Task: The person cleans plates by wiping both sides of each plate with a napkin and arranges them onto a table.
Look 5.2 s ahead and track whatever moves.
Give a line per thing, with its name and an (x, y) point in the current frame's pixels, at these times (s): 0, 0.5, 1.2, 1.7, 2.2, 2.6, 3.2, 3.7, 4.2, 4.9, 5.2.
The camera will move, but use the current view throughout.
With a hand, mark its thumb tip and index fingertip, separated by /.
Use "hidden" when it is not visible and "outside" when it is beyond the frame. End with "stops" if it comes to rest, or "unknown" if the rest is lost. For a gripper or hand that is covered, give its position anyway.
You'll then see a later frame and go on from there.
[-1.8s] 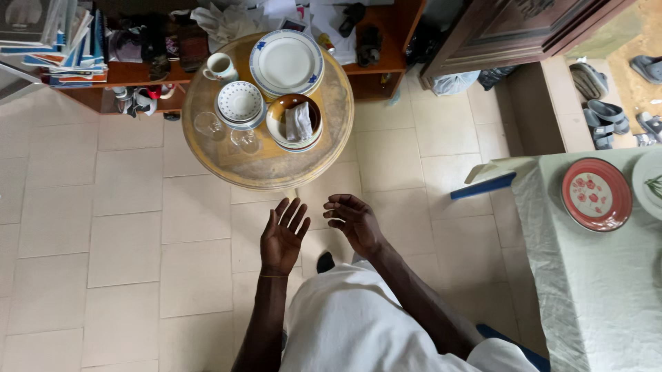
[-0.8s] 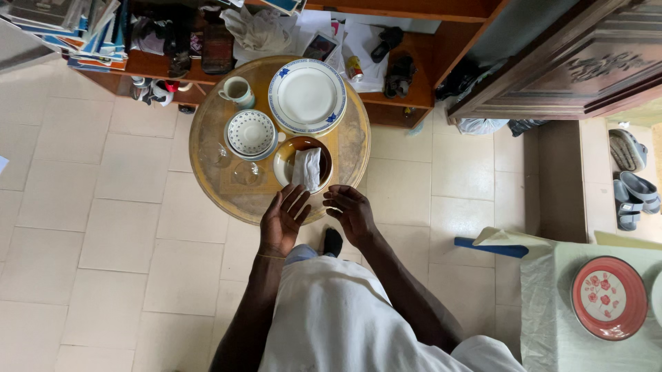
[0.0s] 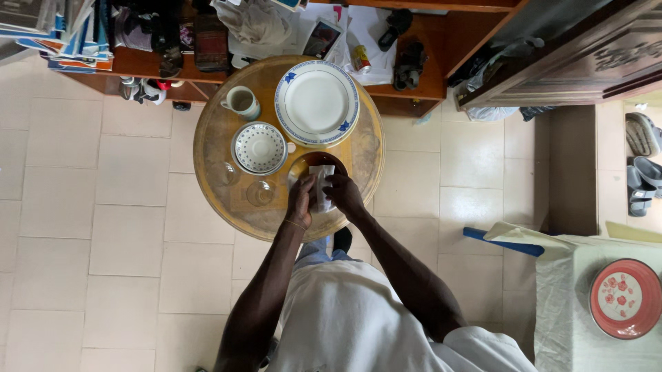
white plate with blue rim: (317, 101) (317, 101) (317, 101) (319, 109) (318, 111) (318, 111) (321, 108) (322, 119) (335, 135) (401, 192) (446, 247)
white napkin: (322, 187) (330, 176) (350, 151) (347, 117) (345, 116) (350, 117) (359, 115) (364, 114) (387, 119) (375, 204) (418, 230)
left hand: (312, 177)/(315, 174) (324, 176)/(319, 161) (306, 141)/(305, 134) (298, 122)/(279, 109) (294, 116)/(281, 111) (290, 115)/(281, 112) (283, 111)/(278, 102) (276, 138)/(287, 124) (273, 140)/(305, 130) (336, 178)/(366, 167) (389, 219)/(420, 219)
right hand: (324, 189)/(325, 181) (334, 176)/(339, 160) (354, 145)/(351, 148) (348, 118)/(353, 114) (346, 118)/(349, 120) (352, 116)/(356, 111) (364, 110)/(363, 113) (373, 106)/(369, 105) (393, 116)/(391, 113) (363, 241)/(359, 216) (429, 262)/(434, 238)

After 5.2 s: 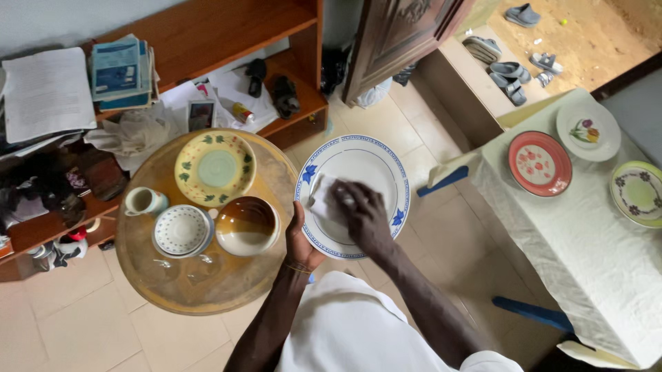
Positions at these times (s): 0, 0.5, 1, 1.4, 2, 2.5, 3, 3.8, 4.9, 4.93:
white plate with blue rim: (353, 195) (392, 214) (407, 224) (402, 211) (395, 187) (398, 173) (445, 195) (507, 217) (431, 215) (427, 216)
white napkin: (326, 197) (370, 232) (426, 206) (370, 205) (364, 146) (356, 197) (446, 149) (523, 174) (394, 258) (404, 253)
left hand: (295, 204)/(325, 190) (335, 221)/(362, 208) (352, 226)/(377, 214) (341, 206)/(369, 203) (335, 175)/(365, 173) (340, 159)/(373, 163) (396, 176)/(416, 178) (462, 199)/(474, 196) (375, 206)/(399, 195) (372, 208)/(397, 196)
right hand: (349, 215)/(335, 194) (379, 251)/(376, 231) (429, 224)/(431, 213) (368, 235)/(369, 210) (367, 172)/(362, 148) (366, 216)/(354, 200) (445, 168)/(445, 151) (529, 204)/(529, 180) (399, 283)/(402, 269) (410, 273)/(413, 261)

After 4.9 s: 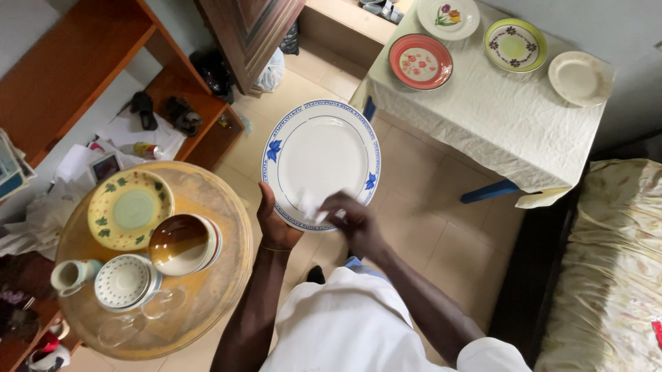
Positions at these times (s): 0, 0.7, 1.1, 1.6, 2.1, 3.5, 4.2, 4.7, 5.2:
white plate with blue rim: (321, 165) (306, 190) (319, 189) (345, 177) (365, 167) (337, 162) (311, 156) (326, 155) (375, 161)
white napkin: (312, 209) (273, 245) (327, 210) (368, 158) (360, 215) (325, 155) (313, 204) (298, 151) (387, 174)
left hand: (261, 183)/(290, 161) (240, 208)/(278, 196) (258, 207)/(292, 183) (290, 200)/(314, 172) (316, 190)/(336, 167) (284, 182)/(304, 160) (255, 179)/(284, 156) (268, 174)/(298, 154) (317, 174)/(339, 154)
right hand: (328, 224)/(321, 212) (295, 250)/(273, 248) (337, 213)/(330, 210) (381, 169)/(371, 159) (375, 222)/(370, 219) (343, 159)/(331, 160) (334, 208)/(314, 204) (325, 165)/(304, 148) (403, 184)/(388, 177)

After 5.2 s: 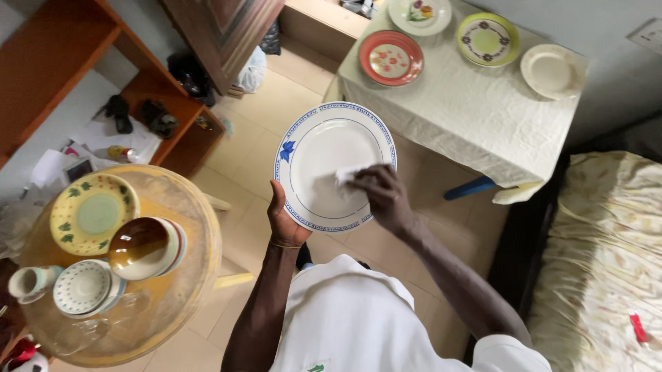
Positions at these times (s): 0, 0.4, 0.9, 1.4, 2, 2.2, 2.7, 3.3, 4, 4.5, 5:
white plate with blue rim: (335, 166) (384, 175) (393, 177) (387, 179) (344, 157) (334, 151) (340, 157) (364, 170) (365, 157) stops
white napkin: (348, 180) (424, 147) (374, 242) (413, 119) (334, 213) (382, 176) (373, 186) (361, 201) (340, 197) (357, 139) (349, 143)
left hand: (272, 182)/(299, 160) (326, 190)/(347, 166) (341, 194)/(362, 172) (332, 193)/(354, 171) (282, 170)/(311, 149) (269, 161)/(299, 141) (271, 166)/(302, 146) (295, 147)/(328, 143) (314, 155)/(336, 154) (325, 154)/(335, 156) (335, 159)/(342, 152)
right hand: (364, 190)/(347, 183) (433, 163)/(424, 151) (390, 250)/(385, 244) (414, 143)/(415, 125) (362, 218)/(340, 215) (396, 187)/(384, 182) (379, 168)/(384, 148) (369, 203)/(366, 192) (350, 215)/(333, 194) (363, 156)/(363, 139) (364, 159)/(355, 144)

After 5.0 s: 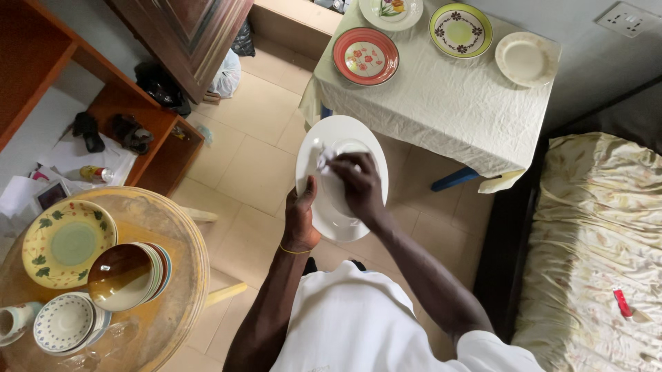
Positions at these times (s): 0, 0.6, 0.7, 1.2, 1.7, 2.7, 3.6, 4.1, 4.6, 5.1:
white plate with blue rim: (341, 179) (341, 169) (345, 171) (348, 180) (348, 184) (292, 164) (309, 161) (304, 165) (294, 159) (331, 162)
white napkin: (325, 160) (328, 186) (330, 165) (359, 117) (362, 113) (325, 129) (260, 179) (243, 174) (321, 186) (371, 119)
left hand: (310, 178)/(319, 170) (310, 175)/(318, 187) (316, 181)/(326, 178) (330, 188)/(336, 186) (329, 191)/(335, 195) (237, 179)/(255, 163) (245, 175)/(280, 175) (232, 180)/(265, 176) (238, 175)/(263, 159) (286, 178)/(291, 162)
right hand: (341, 176)/(331, 162) (340, 199)/(334, 190) (345, 180)/(337, 169) (362, 137)/(360, 125) (366, 128)/(361, 116) (336, 146)/(331, 133) (274, 199)/(256, 178) (257, 206)/(243, 186) (339, 203)/(318, 190) (382, 135)/(378, 125)

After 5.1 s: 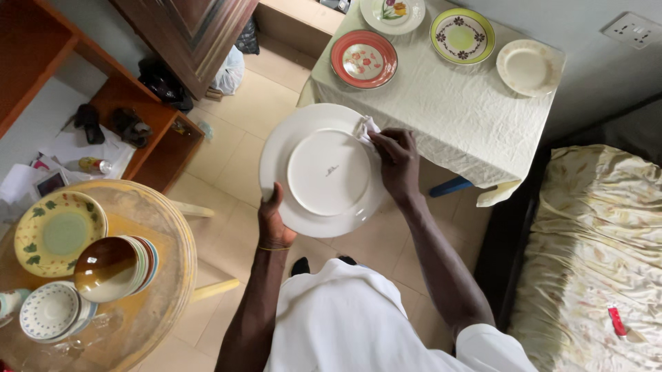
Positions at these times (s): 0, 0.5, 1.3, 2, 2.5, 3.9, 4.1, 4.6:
white plate with blue rim: (325, 170) (337, 171) (376, 212) (330, 213) (294, 224) (279, 198) (299, 174) (326, 188)
white napkin: (366, 129) (383, 195) (360, 177) (360, 189) (266, 227) hidden (334, 215) (319, 229)
left hand: (278, 185)/(285, 168) (294, 192)/(301, 173) (343, 228)/(346, 219) (289, 230)/(294, 217) (260, 239)/(270, 231) (229, 218)/(249, 201) (261, 205)/(271, 195) (267, 185)/(289, 172)
right hand: (376, 146)/(372, 135) (390, 209)/(388, 197) (383, 195)/(366, 176) (376, 204)/(366, 191) (284, 243)/(268, 230) (310, 196)/(311, 179) (319, 201)/(326, 186) (335, 236)/(319, 222)

